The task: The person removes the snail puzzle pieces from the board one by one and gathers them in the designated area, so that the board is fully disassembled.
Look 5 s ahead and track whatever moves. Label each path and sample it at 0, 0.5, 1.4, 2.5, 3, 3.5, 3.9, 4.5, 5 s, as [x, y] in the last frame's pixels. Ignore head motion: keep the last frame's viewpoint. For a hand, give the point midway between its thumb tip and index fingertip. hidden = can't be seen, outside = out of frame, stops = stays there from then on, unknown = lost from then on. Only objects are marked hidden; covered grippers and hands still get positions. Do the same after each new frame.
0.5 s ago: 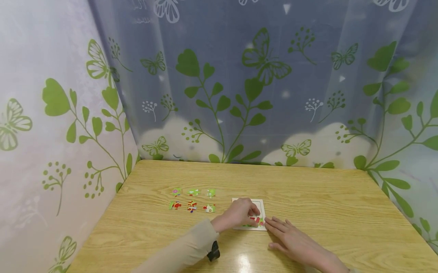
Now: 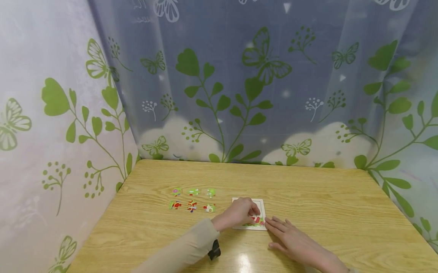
green and red corner puzzle piece with pink spot: [259, 221] [258, 220] [260, 221] [261, 221] [259, 221] [253, 219] [248, 217] [235, 217] [224, 216]
left hand: [256, 215] [255, 215] [259, 212] [259, 212] [257, 210] [252, 209] [246, 207] [233, 206] [223, 204]

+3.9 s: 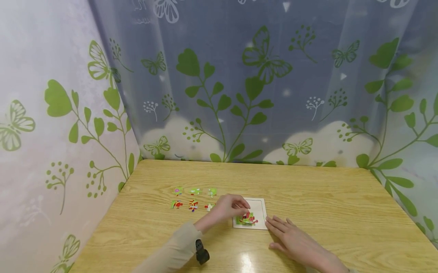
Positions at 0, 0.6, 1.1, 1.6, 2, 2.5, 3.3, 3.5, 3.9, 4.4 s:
green and red corner puzzle piece with pink spot: [248, 216] [236, 216] [225, 215] [213, 217] [211, 219] [211, 222] stops
left hand: [247, 206] [234, 205] [224, 204] [215, 205] [213, 208] [213, 212] [212, 214] [212, 212] [216, 201] [228, 196]

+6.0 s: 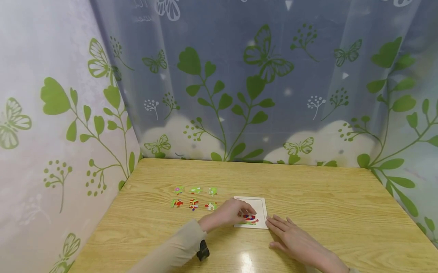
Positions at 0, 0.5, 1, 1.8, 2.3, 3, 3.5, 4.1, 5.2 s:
red, white and purple striped puzzle piece: [251, 220] [251, 220] [251, 219] [251, 218] [251, 218] [251, 219] [251, 219] [252, 216] [240, 212]
left hand: [250, 213] [250, 214] [249, 215] [249, 213] [251, 211] [252, 211] [251, 211] [251, 209] [239, 205]

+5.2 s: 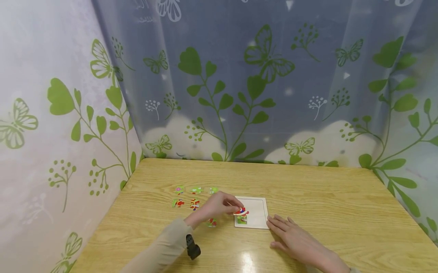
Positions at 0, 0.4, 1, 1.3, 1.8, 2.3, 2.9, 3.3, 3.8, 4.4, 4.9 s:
red, white and purple striped puzzle piece: [241, 212] [235, 212] [221, 211] [214, 210] [206, 209] [198, 208] [191, 214] [191, 216] [192, 219] stops
left hand: [240, 205] [233, 203] [221, 202] [215, 201] [206, 201] [199, 199] [193, 203] [193, 205] [193, 208] [194, 211] [194, 212]

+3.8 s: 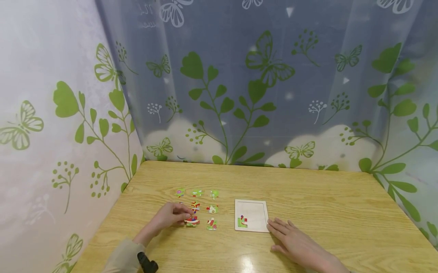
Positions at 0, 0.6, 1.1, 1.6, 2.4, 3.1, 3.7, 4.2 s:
left hand: [194, 210] [194, 213] [195, 214] [195, 214] [194, 214] [198, 197] [213, 194] [226, 199]

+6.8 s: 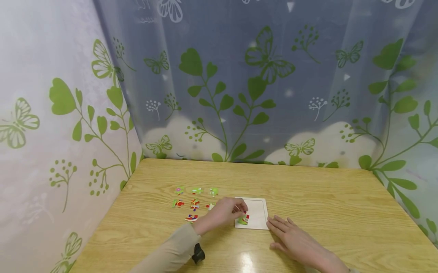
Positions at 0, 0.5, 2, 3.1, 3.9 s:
mostly green corner puzzle piece with purple tab: [244, 218] [244, 219] [224, 210] [208, 211] [198, 209]
left hand: [244, 210] [245, 207] [225, 201] [209, 200] [199, 199]

